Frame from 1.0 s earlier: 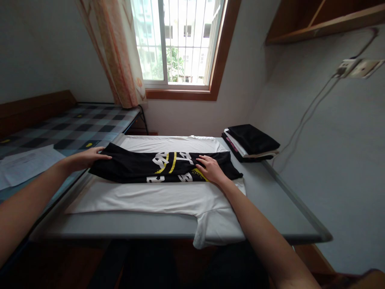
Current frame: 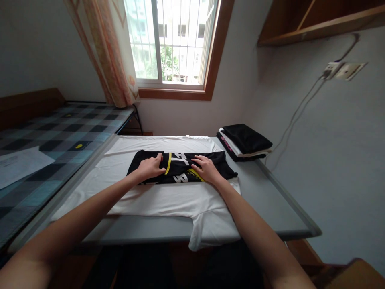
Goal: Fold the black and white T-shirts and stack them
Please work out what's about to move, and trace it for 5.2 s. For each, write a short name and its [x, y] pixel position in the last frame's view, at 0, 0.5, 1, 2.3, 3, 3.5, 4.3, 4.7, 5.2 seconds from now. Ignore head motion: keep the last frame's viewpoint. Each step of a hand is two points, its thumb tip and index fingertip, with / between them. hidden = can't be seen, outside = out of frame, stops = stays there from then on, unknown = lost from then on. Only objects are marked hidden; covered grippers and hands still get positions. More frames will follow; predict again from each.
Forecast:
left hand: [165, 169]/[162, 161] [168, 159]/[164, 155] [168, 168]/[170, 159] unknown
right hand: [191, 165]/[190, 160] [213, 156]/[216, 152] [214, 158]/[221, 152] [212, 159]/[218, 154] stops

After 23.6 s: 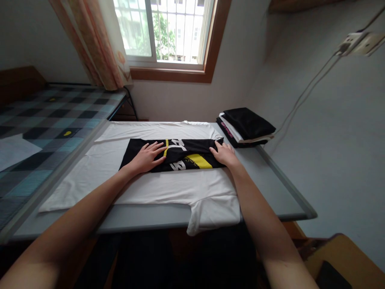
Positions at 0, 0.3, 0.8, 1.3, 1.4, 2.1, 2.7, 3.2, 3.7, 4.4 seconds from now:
left hand: [165, 158]/[168, 148] [165, 158]/[168, 148] [166, 157]/[168, 149] [166, 158]/[168, 148] [166, 158]/[168, 149] [166, 158]/[168, 146] [166, 157]/[168, 148] [157, 144]/[161, 141] [135, 141]/[127, 150] [137, 143]/[131, 143]
right hand: [210, 147]/[215, 142] [210, 147]/[215, 142] [210, 147]/[215, 141] [210, 147]/[216, 141] [210, 147]/[216, 141] [211, 147]/[215, 142] [214, 141]/[218, 136] [205, 145]/[205, 139] unknown

